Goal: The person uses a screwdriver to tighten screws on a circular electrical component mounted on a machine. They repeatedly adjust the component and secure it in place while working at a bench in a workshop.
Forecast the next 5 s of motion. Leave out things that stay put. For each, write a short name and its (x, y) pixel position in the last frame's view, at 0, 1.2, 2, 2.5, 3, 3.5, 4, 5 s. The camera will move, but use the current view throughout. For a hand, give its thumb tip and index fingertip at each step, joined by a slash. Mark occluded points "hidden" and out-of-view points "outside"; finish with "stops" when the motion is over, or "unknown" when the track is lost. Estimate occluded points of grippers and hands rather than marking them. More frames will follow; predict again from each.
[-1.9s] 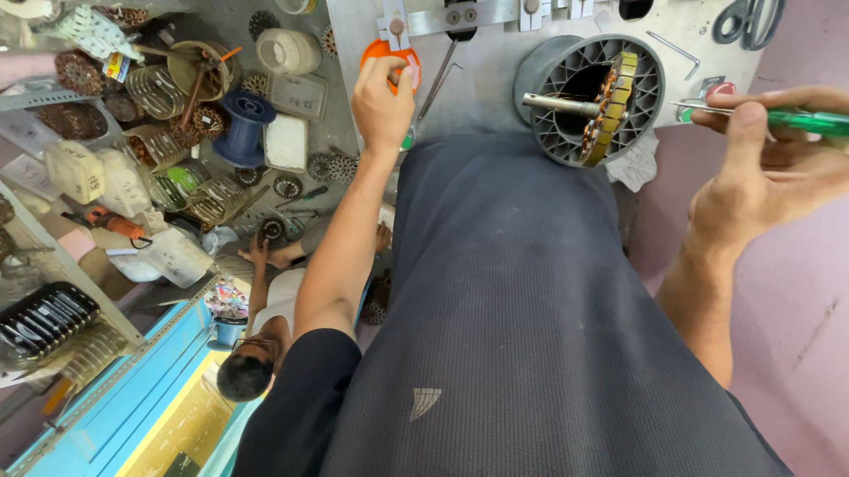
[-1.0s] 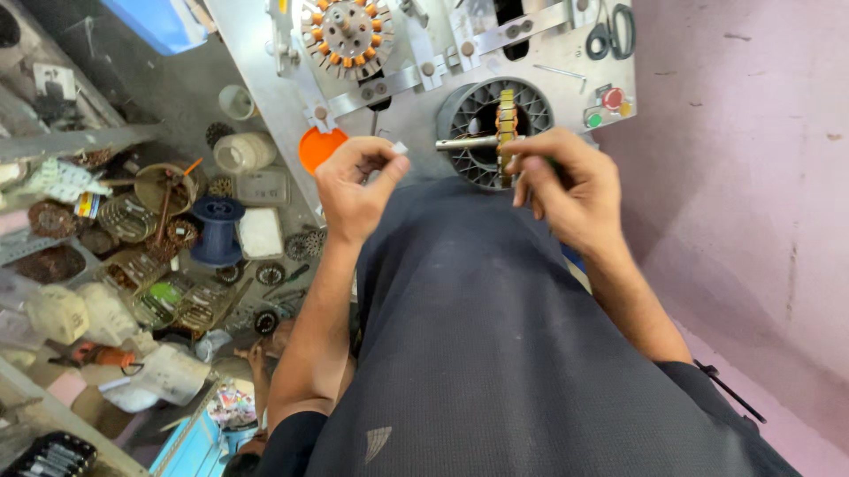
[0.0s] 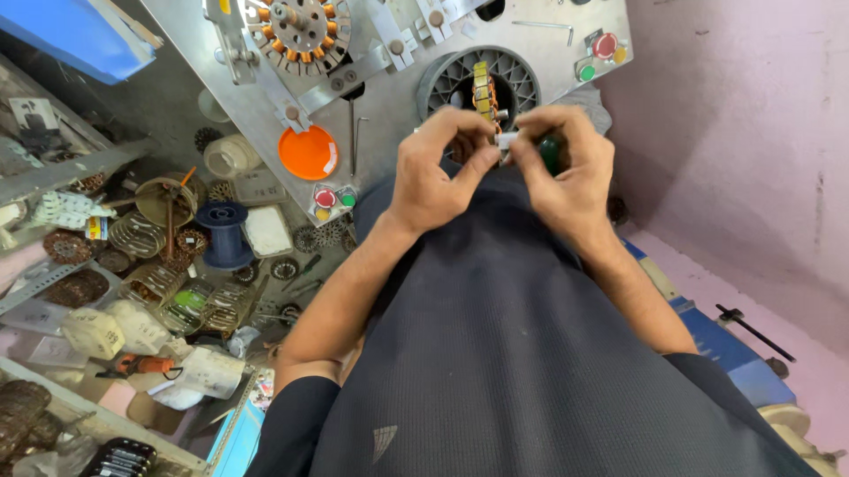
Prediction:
green-handled screwdriver: (549, 151) (526, 148) (543, 112) (537, 129) (583, 117) (535, 170) (549, 154) (545, 111)
yellow-rimmed copper-wound stator with shaft: (484, 95) (489, 129) (496, 143) (492, 135) (483, 130) (485, 120) (484, 127) (488, 137)
small white insulation piece: (505, 139) (499, 122) hidden hidden hidden hidden hidden hidden
left hand: (488, 148)/(486, 133) (480, 129)/(492, 107) (482, 150)/(493, 107) (473, 145)/(482, 94) (500, 176)/(492, 80) (481, 131)/(498, 92) (483, 140)/(494, 108) (482, 136)/(495, 112)
right hand: (515, 142)/(527, 123) (504, 132)/(503, 127) (505, 141)/(513, 129) (503, 142)/(510, 119) (558, 120)/(637, 86) (511, 157)/(564, 180) (524, 144)/(583, 160) (513, 114)/(554, 89)

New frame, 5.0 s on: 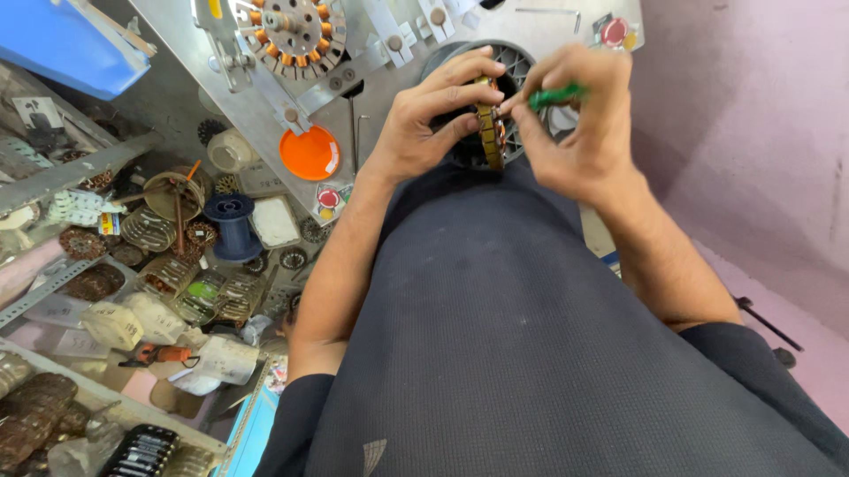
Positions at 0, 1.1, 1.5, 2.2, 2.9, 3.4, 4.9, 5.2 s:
green-handled screwdriver: (549, 98) outside outside outside outside (604, 58) hidden (471, 115)
yellow-rimmed copper-wound stator with shaft: (490, 122) (544, 83) (545, 78) (543, 84) (492, 90) stops
small white insulation piece: hidden hidden hidden hidden hidden hidden (347, 107) (431, 125)
left hand: (482, 124)/(495, 97) (496, 108)/(507, 46) (498, 107)/(507, 44) (499, 113)/(509, 52) (337, 120)/(328, 117) (327, 152)/(321, 144) (338, 113)/(335, 109) (414, 136)/(416, 131)
right hand: (515, 100)/(558, 75) outside outside outside outside (568, 51)/(577, 34) (403, 125)/(391, 85) (447, 121)/(448, 100)

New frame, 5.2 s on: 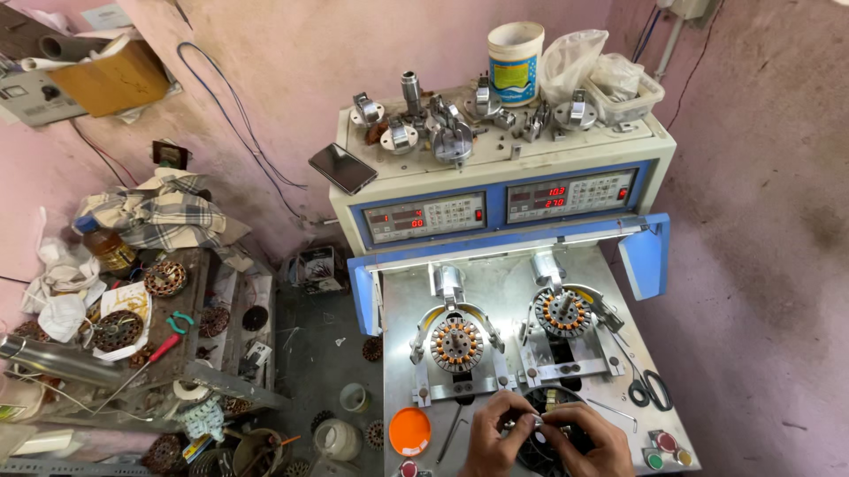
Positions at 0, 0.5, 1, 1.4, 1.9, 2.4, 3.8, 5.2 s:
green-handled screwdriver: (562, 432) (620, 446) (638, 473) (623, 471) (627, 473) (617, 468) (629, 442) (643, 460)
yellow-rimmed copper-wound stator with shaft: (549, 401) (549, 401) (549, 401) (549, 401) (575, 430) (575, 431) (575, 443) (578, 425)
small white insulation piece: (537, 423) (587, 433) (596, 452) (588, 448) (592, 445) (589, 444) hidden hidden
left hand: (528, 418)/(529, 418) (579, 434)/(582, 428) (590, 448)/(589, 438) (585, 448)/(581, 437) (579, 453)/(589, 426) (578, 449)/(587, 429) (578, 453)/(583, 422) (578, 450)/(585, 409)
right hand: (546, 430)/(549, 416) (597, 443)/(599, 432) (603, 461)/(606, 451) (594, 453)/(599, 444) (599, 452)/(602, 444) (595, 450)/(593, 441) (598, 458)/(604, 445) (624, 456)/(668, 444)

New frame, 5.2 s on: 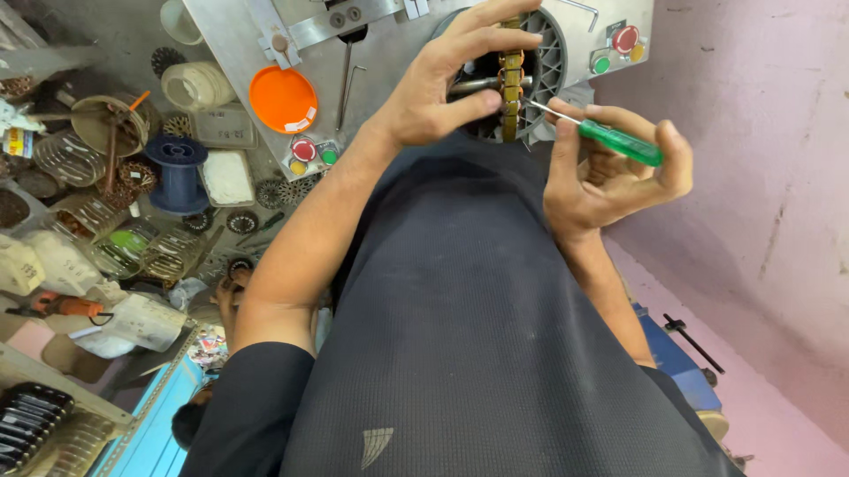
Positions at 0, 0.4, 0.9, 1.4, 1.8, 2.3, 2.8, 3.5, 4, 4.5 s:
green-handled screwdriver: (604, 135) (587, 138) (613, 94) (625, 67) (613, 54) (585, 122) (634, 80) (635, 98) (538, 132) (609, 157)
yellow-rimmed copper-wound stator with shaft: (511, 82) (510, 90) (506, 94) (505, 96) (507, 94) (523, 86) (522, 55) stops
small white insulation piece: hidden hidden hidden hidden hidden hidden hidden hidden (469, 136) (557, 123)
left hand: (500, 110)/(527, 44) (505, 101)/(524, 60) (509, 100)/(530, 60) (500, 93)/(524, 66) (505, 92)/(526, 63) (504, 90)/(525, 47) (304, 103)/(296, 97) (308, 102)/(306, 93) (446, 138)/(452, 134) (544, 123)/(549, 111)
right hand: (570, 118)/(666, 123) (554, 119)/(623, 141) (577, 81)/(659, 69) (584, 70)/(670, 50) (574, 63)/(645, 34) (551, 97)/(604, 104) (596, 82)/(688, 57) (592, 94)/(690, 69) (508, 136)/(503, 114) (559, 126)/(579, 117)

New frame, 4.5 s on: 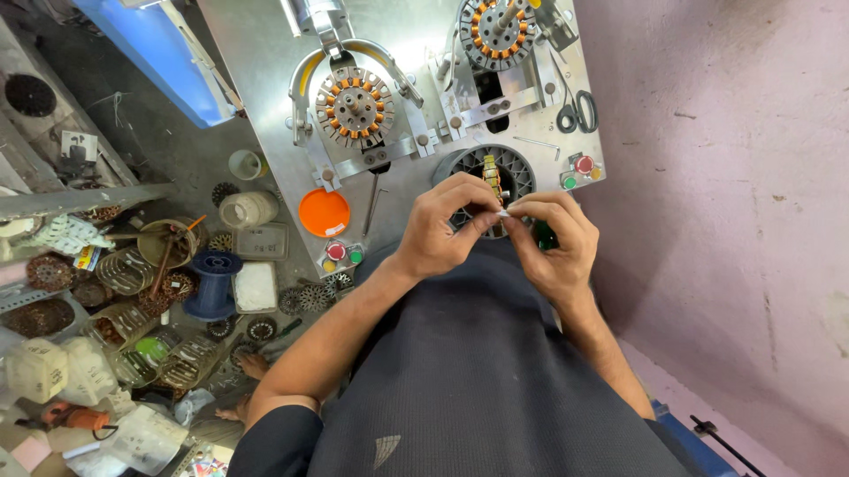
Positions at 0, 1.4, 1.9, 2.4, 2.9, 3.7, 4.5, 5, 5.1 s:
green-handled screwdriver: (544, 235) (525, 225) (522, 220) (535, 197) (538, 203) (572, 207) (535, 101) (529, 94) (529, 93)
yellow-rimmed copper-wound stator with shaft: (492, 179) (489, 211) (492, 213) (496, 218) (503, 220) (485, 209) (490, 198) stops
left hand: (494, 214)/(494, 205) (486, 216)/(498, 184) (485, 205)/(495, 186) (485, 214)/(496, 184) (482, 221)/(490, 187) (499, 246)/(496, 163) (489, 185)/(503, 147) stops
right hand: (507, 217)/(516, 209) (503, 205)/(508, 200) (505, 209)/(503, 200) (501, 210)/(505, 202) (499, 216)/(505, 201) (564, 199)/(600, 188) (495, 117)/(552, 63) (485, 95)/(547, 49) (484, 92)/(547, 46)

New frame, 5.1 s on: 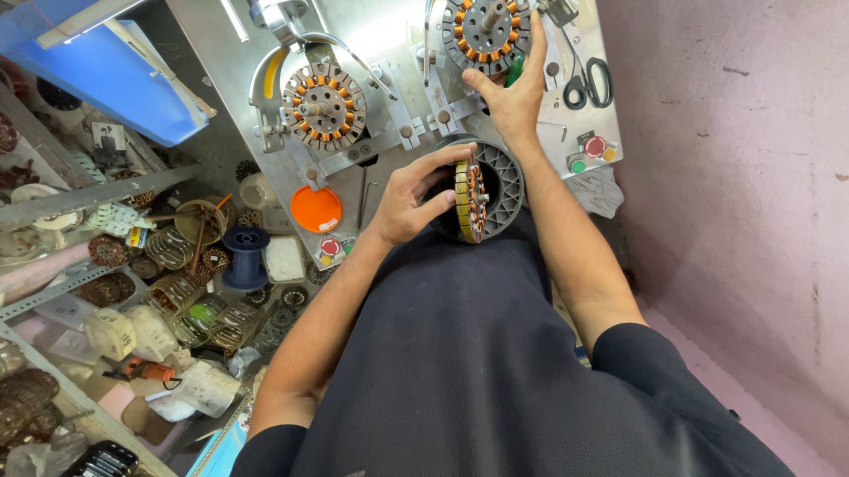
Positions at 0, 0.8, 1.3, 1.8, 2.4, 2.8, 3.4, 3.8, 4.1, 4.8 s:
green-handled screwdriver: (515, 73) (510, 56) (520, 62) (574, 181) (493, 267) (504, 225) (519, 189) (483, 219) (523, 207) (531, 199)
yellow-rimmed copper-wound stator with shaft: (470, 200) (469, 199) (471, 203) (470, 211) (468, 209) (467, 212) (467, 216) (466, 215) (453, 205) (453, 205)
left hand: (452, 197)/(467, 151) (452, 197)/(468, 151) (452, 205)/(470, 155) (446, 223)/(475, 177) (455, 223)/(467, 188) (455, 227)/(466, 192) (453, 220)/(464, 193) (454, 219)/(463, 188) (422, 212)/(419, 183) (317, 224)/(309, 224)
right hand: (462, 74)/(535, 13) (460, 59)/outside (503, 66)/(543, 3) (574, 175)/(612, 157) (480, 241)/(515, 274) (485, 219)/(519, 212) (492, 195)/(535, 161) (469, 209)/(478, 199) (502, 204)/(551, 194) (530, 185)/(548, 159)

